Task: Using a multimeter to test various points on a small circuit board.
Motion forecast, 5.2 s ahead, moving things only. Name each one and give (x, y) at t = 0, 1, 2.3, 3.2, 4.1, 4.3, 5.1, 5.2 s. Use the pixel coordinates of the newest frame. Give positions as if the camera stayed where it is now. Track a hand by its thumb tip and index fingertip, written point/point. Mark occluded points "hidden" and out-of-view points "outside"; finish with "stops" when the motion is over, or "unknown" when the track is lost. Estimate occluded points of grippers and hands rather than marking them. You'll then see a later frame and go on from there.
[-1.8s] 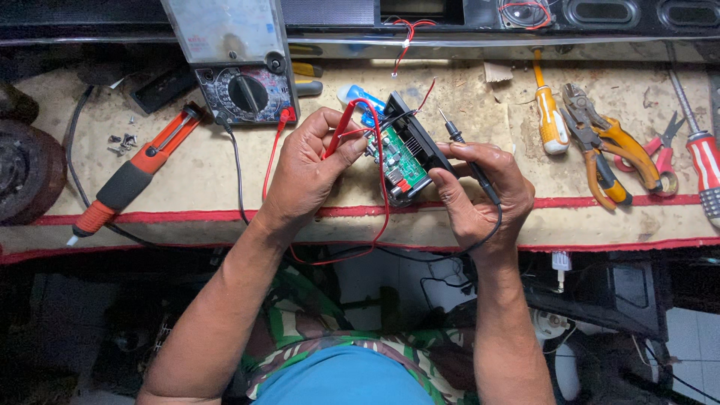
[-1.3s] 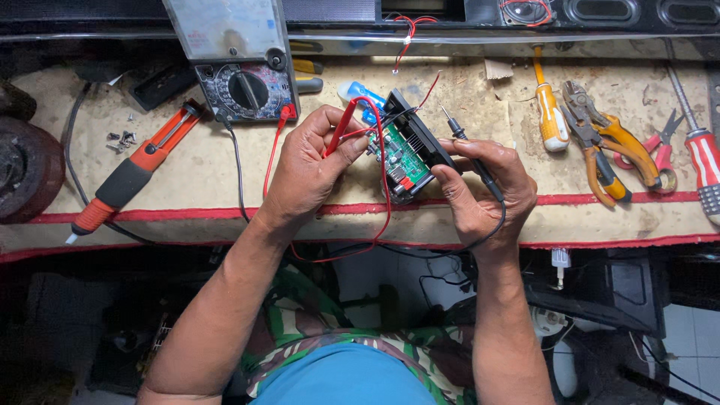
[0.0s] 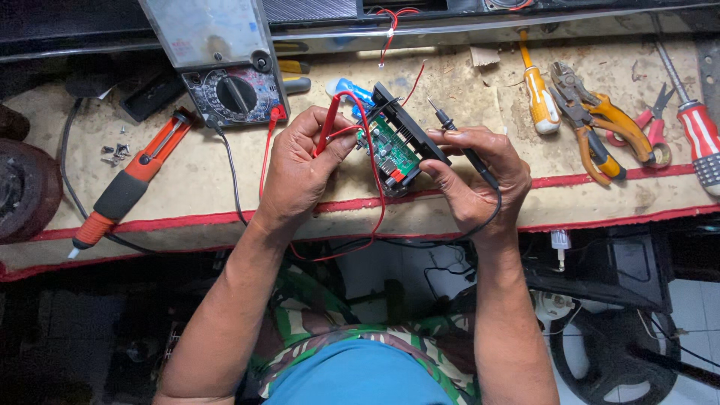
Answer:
right hand: (422, 162)/(449, 139) (427, 168)/(452, 139) (426, 174)/(453, 143) stops

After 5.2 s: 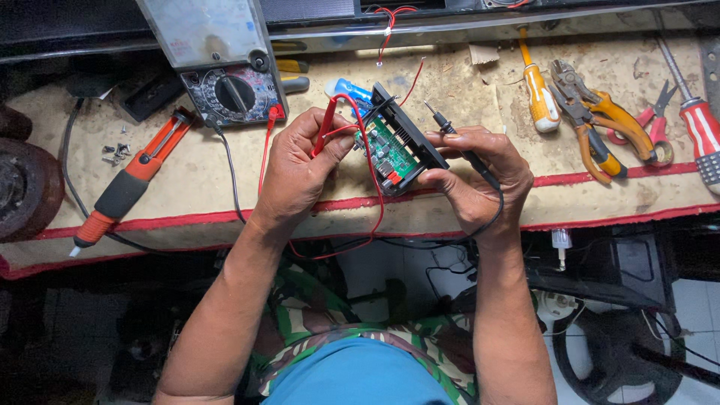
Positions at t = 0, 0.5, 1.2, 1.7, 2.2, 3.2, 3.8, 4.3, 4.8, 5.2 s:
red multimeter probe: (325, 125) (325, 127) (326, 128) (325, 129) (325, 129) (318, 133) (314, 130) (325, 138) stops
right hand: (422, 174)/(450, 142) (422, 171)/(448, 142) (426, 168)/(450, 142) (426, 170)/(452, 143) (423, 172)/(452, 143) (428, 155)/(452, 138) (429, 157)/(455, 139) (424, 160)/(453, 138) stops

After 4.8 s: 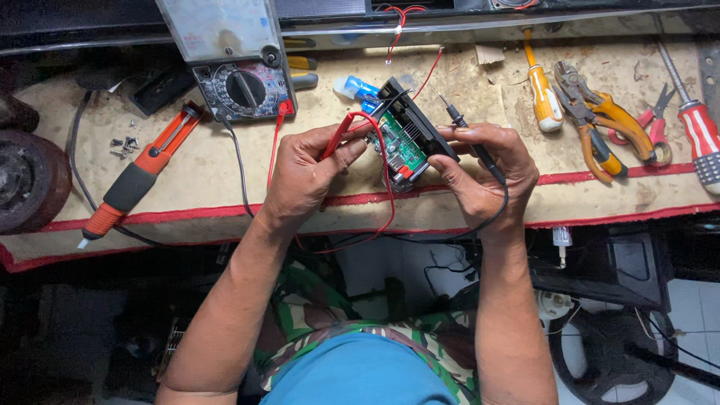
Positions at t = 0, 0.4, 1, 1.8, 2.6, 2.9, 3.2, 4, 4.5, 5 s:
red multimeter probe: (338, 136) (337, 137) (333, 132) (335, 134) (333, 131) (333, 131) (332, 132) (320, 127) (322, 135) (304, 148)
left hand: (370, 143)/(370, 122) (370, 146)/(366, 124) (363, 140)/(358, 128) (362, 142)/(353, 137) (360, 137)/(352, 125) (361, 138)/(355, 125) (361, 136)/(358, 124) (352, 129)/(361, 117) (353, 131)/(366, 119) (329, 134)/(352, 123)
right hand: (430, 159)/(459, 136) (432, 159)/(461, 136) (432, 160)/(462, 136) (432, 163)/(461, 137) (426, 169)/(458, 139) (428, 169)/(460, 139) (427, 169)/(459, 140) (428, 168)/(461, 140) (427, 152)/(452, 141) (436, 144)/(450, 142)

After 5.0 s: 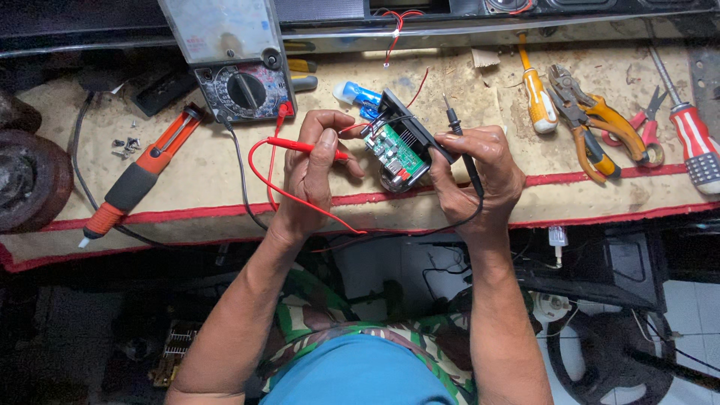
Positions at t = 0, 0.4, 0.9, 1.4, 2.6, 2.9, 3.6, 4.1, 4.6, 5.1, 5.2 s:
green circuit board with black plastic panel: (405, 144) (407, 144) (407, 146) (406, 147) (404, 148) (405, 148) (407, 150) (407, 149) (407, 147) (404, 126) (405, 117)
red multimeter probe: (304, 147) (307, 150) (319, 156) (314, 153) (317, 163) (317, 166) (322, 155) (323, 144) (342, 122) (316, 110) (311, 102)
black multimeter probe: (465, 152) (465, 153) (463, 155) (463, 156) (462, 158) (468, 153) (487, 114) hidden hidden hidden hidden
left hand: (329, 133)/(351, 123) (332, 128)/(353, 124) (355, 140)/(359, 121) (358, 138)/(353, 121) (350, 141)/(359, 123) (361, 138)/(367, 123) (364, 138)/(364, 126) (373, 125)/(373, 112) (395, 104)/(396, 97) (378, 83)/(383, 84) (375, 69)/(380, 70)
right hand: (433, 143)/(447, 141) (436, 143)/(447, 142) (435, 145)/(444, 145) (435, 146)/(445, 144) (422, 155)/(443, 145) (432, 165)/(451, 143) (507, 104)/(485, 74) (393, 70)/(391, 58) (392, 82)/(389, 63) (422, 54)/(434, 42) (430, 46)/(435, 41)

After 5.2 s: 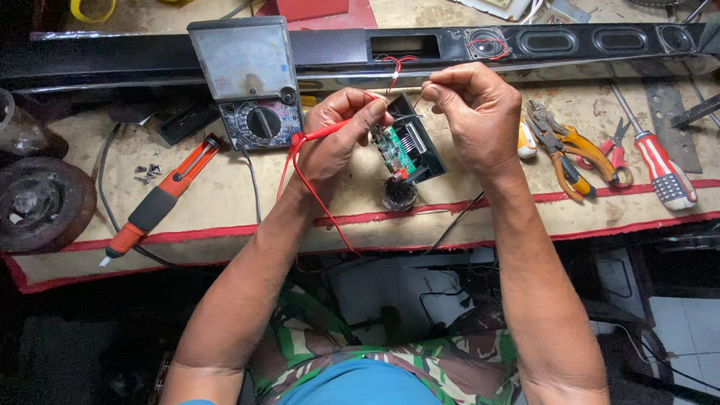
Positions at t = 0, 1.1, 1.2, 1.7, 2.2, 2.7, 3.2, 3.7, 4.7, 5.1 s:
green circuit board with black plastic panel: (407, 144) (371, 181) (369, 182) (368, 183) (372, 182) (369, 181) (370, 183) (371, 189) (373, 194) (363, 205)
red multimeter probe: (326, 132) (353, 135) (355, 138) (353, 144) (361, 138) (356, 136) (357, 142) (366, 159) (370, 162) (377, 173)
left hand: (382, 104)/(385, 105) (405, 134)/(412, 128) (406, 137)/(414, 128) (404, 143)/(413, 131) (408, 143)/(415, 138) (407, 137)/(410, 137) (407, 137)/(414, 135) (411, 144)/(419, 135) (418, 150)/(417, 147) (412, 153)/(416, 156)
right hand: (427, 86)/(431, 81) (421, 128)/(418, 138) (419, 120)/(410, 137) (410, 125)/(411, 129) (429, 113)/(430, 128) (424, 117)/(420, 118) (425, 124)/(416, 128) (421, 129)/(414, 131) (422, 146)/(425, 145) (425, 156)/(431, 162)

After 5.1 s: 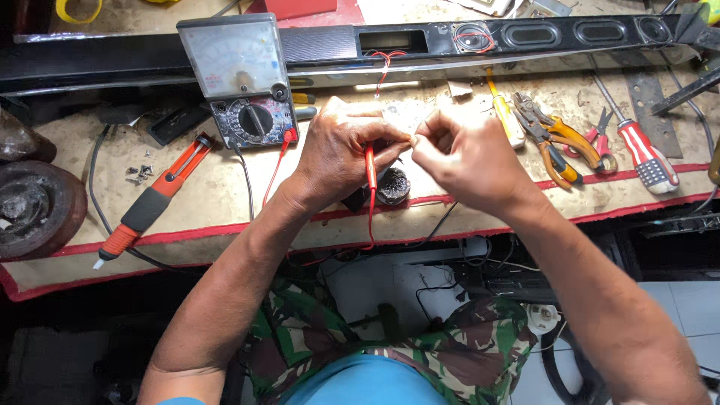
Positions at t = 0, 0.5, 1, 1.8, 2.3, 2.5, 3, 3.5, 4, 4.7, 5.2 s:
green circuit board with black plastic panel: (358, 198) (365, 187) (366, 185) (367, 181) (368, 183) (367, 182) (362, 189) (363, 184) (365, 183) (353, 162) (355, 157)
red multimeter probe: (370, 165) (365, 159) (363, 155) (355, 149) (358, 151) (359, 153) (362, 162) (354, 154) (360, 157) (330, 119) (332, 118)
small round tin of metal wool: (393, 187) (393, 187) (393, 187) (393, 187) (393, 187) (393, 187) (393, 187) (393, 187) (393, 187) (399, 178) (417, 156)
left hand: (404, 145)/(408, 148) (406, 154)/(408, 154) (405, 158)/(406, 155) (402, 152)/(407, 151) (403, 158)/(406, 158) (403, 157)/(403, 157) (407, 157)/(403, 157) (402, 157)/(402, 157) (403, 159)/(402, 157) (382, 121)/(384, 114) (376, 112)/(377, 114)
right hand: (416, 148)/(422, 154) (439, 131)/(428, 137) (421, 150)/(423, 150) (428, 148)/(423, 132) (421, 146)/(418, 146) (415, 150)/(424, 163) (410, 150)/(425, 161) (420, 139)/(411, 146) (415, 164)/(428, 164) (389, 199)/(401, 152) (397, 161)/(406, 122)

